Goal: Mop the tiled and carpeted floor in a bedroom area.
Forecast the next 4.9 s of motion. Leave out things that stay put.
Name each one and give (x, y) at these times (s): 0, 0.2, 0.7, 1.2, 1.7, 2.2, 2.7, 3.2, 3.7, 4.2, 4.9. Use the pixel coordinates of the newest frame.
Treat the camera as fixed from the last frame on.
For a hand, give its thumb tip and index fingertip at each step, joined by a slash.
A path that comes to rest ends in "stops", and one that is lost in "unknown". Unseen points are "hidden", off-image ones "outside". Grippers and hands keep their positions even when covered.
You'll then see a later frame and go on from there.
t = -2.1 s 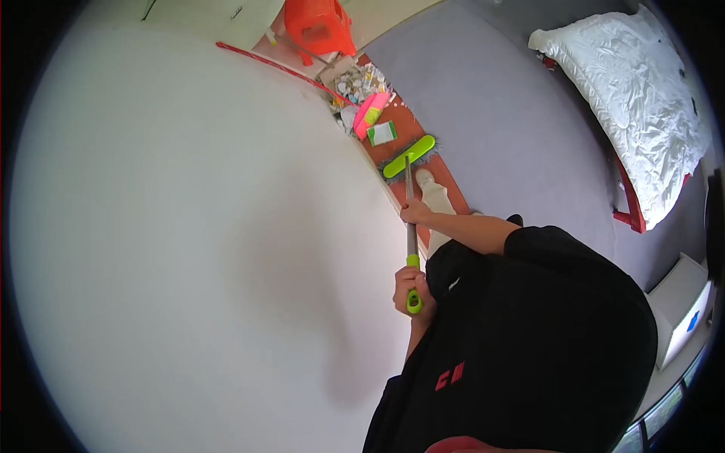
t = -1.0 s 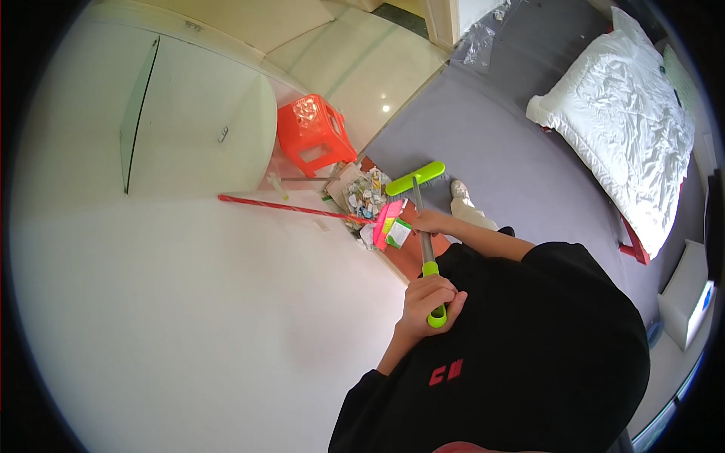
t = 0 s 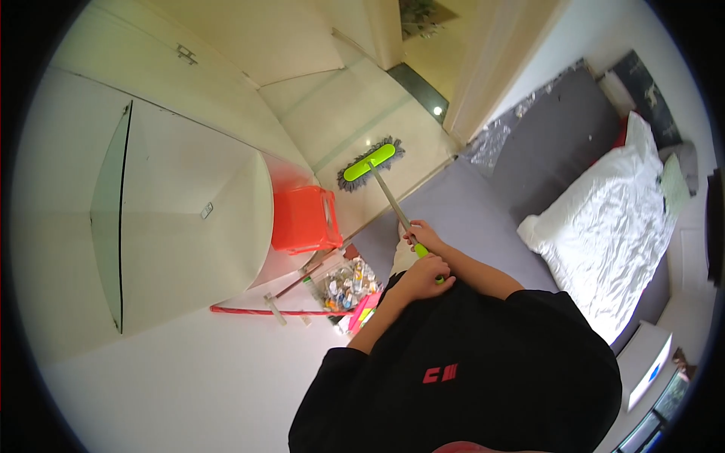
green flat mop: (390, 197) (373, 173) (336, 119) (298, 85) (258, 48) (214, 44) (210, 43) (209, 41) (218, 42) (234, 46) (318, 33)
left hand: (453, 280)/(443, 281) (437, 243)/(429, 244) (387, 169)/(378, 172) (323, 102)/(319, 107) (263, 25)/(271, 32) (222, 13)/(220, 15) (212, 8)/(210, 11) (212, 7)/(210, 11) (229, 3)/(228, 10) (258, 9)/(256, 16) (375, 17)/(367, 22)
right hand: (406, 231)/(409, 222) (395, 206)/(398, 200) (355, 160)/(361, 150) (312, 116)/(319, 111) (279, 53)/(279, 58) (230, 30)/(230, 37) (223, 28)/(224, 34) (226, 26)/(227, 31) (238, 30)/(238, 36) (260, 37)/(259, 42) (351, 35)/(347, 38)

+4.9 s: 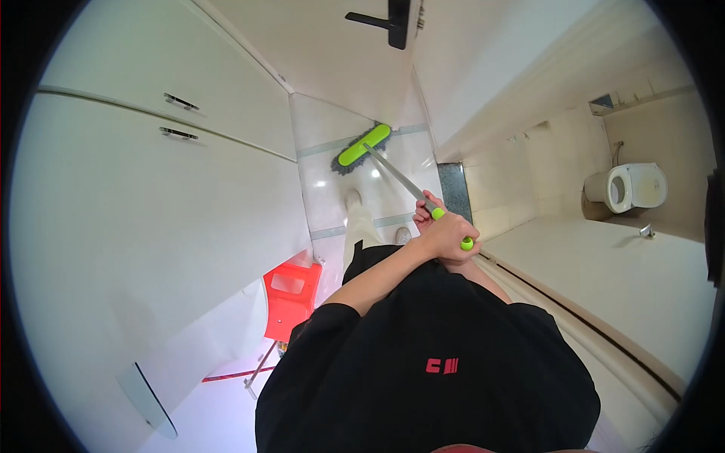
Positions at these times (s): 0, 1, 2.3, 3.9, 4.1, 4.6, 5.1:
green flat mop: (394, 172) (374, 320) (436, 406) (423, 300) (431, 302) (414, 281) (350, 216)
left hand: (476, 246)/(462, 243) (413, 386)/(408, 388) (441, 449)/(444, 448) (436, 375)/(435, 375) (454, 370)/(451, 369) (464, 346)/(459, 344) (404, 288)/(399, 286)
right hand: (432, 195)/(425, 190) (388, 341)/(387, 325) (436, 422)/(438, 410) (413, 325)/(419, 307) (423, 321)/(422, 316) (423, 300)/(425, 305) (369, 245)/(372, 250)

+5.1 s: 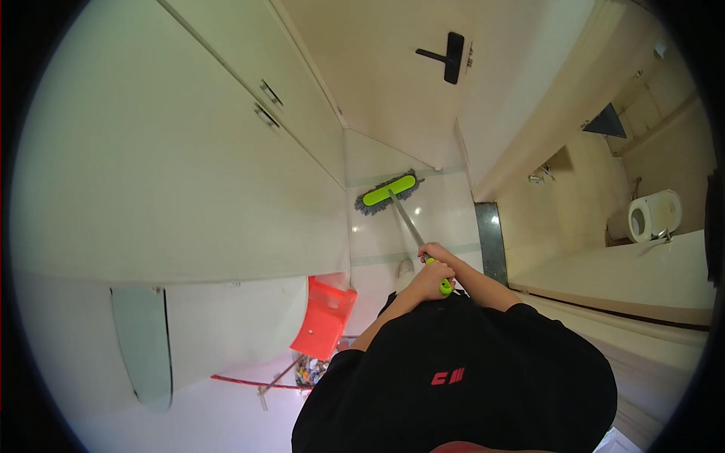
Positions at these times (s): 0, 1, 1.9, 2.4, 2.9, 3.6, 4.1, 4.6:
green flat mop: (407, 220) (491, 276) (404, 352) (392, 381) (385, 409) (420, 337) (390, 255) (368, 196)
left hand: (452, 285)/(448, 283) (466, 347)/(467, 342) (434, 409)/(430, 409) (397, 441)/(394, 441) outside (398, 405)/(391, 405) (404, 334)/(395, 334) (370, 255)/(359, 255)
right hand: (418, 252)/(419, 257) (469, 296)/(462, 302) (407, 369)/(405, 360) (395, 389)/(394, 388) (386, 408)/(386, 411) (399, 345)/(399, 348) (386, 283)/(387, 285) (363, 226)/(363, 231)

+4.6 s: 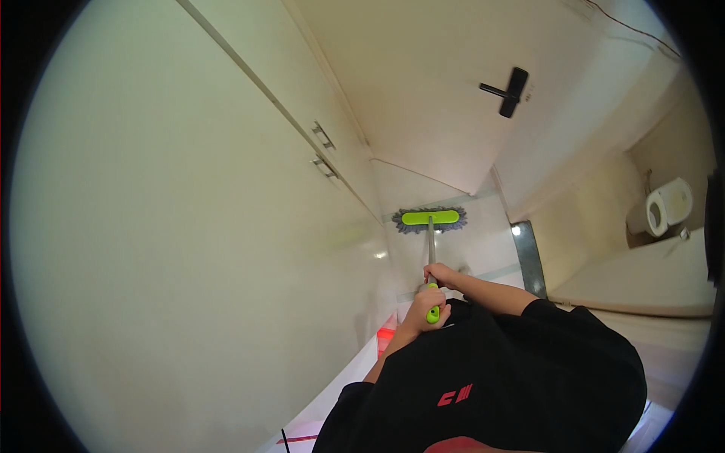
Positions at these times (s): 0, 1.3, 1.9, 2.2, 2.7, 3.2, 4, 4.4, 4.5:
green flat mop: (432, 243) (472, 313) (518, 404) (496, 447) outside outside outside outside outside
left hand: (449, 307)/(439, 309) (530, 313)/(535, 318) (560, 377)/(565, 380) (529, 439)/(534, 440) outside outside outside outside outside
right hand: (423, 272)/(422, 277) (474, 309)/(476, 303) (512, 378)/(512, 374) (498, 421)/(497, 418) outside outside outside outside outside

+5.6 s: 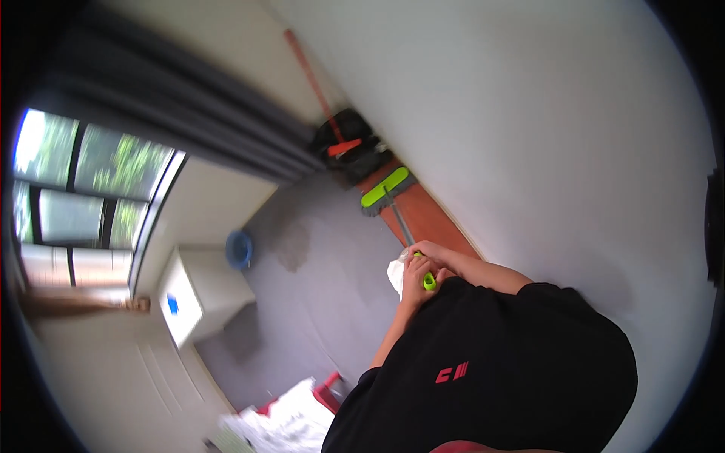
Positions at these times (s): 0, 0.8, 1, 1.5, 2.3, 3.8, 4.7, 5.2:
green flat mop: (401, 222) (440, 289) (466, 350) (437, 423) (510, 430) outside outside outside
left hand: (445, 270)/(435, 273) (416, 352)/(414, 338) (395, 376)/(404, 366) (445, 440)/(444, 437) outside/(533, 451) outside outside outside
right hand: (408, 252)/(409, 258) (438, 271)/(426, 269) (457, 305)/(450, 305) (450, 388)/(447, 388) (507, 399)/(502, 402) outside outside outside

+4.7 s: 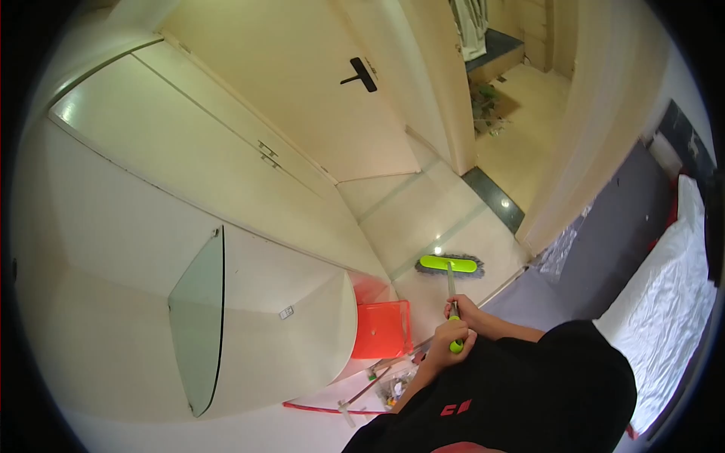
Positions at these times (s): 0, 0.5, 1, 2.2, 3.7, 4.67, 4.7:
green flat mop: (452, 288) (424, 233) (366, 184) (412, 202) (488, 356) outside outside
left hand: (473, 336)/(463, 340) (461, 258)/(453, 259) (374, 153)/(368, 161) (391, 153)/(392, 158) (458, 328)/(466, 328) outside outside
right hand: (447, 301)/(447, 303) (436, 250)/(438, 255) (397, 209)/(394, 207) (411, 209)/(412, 211) (459, 303)/(445, 310) outside outside

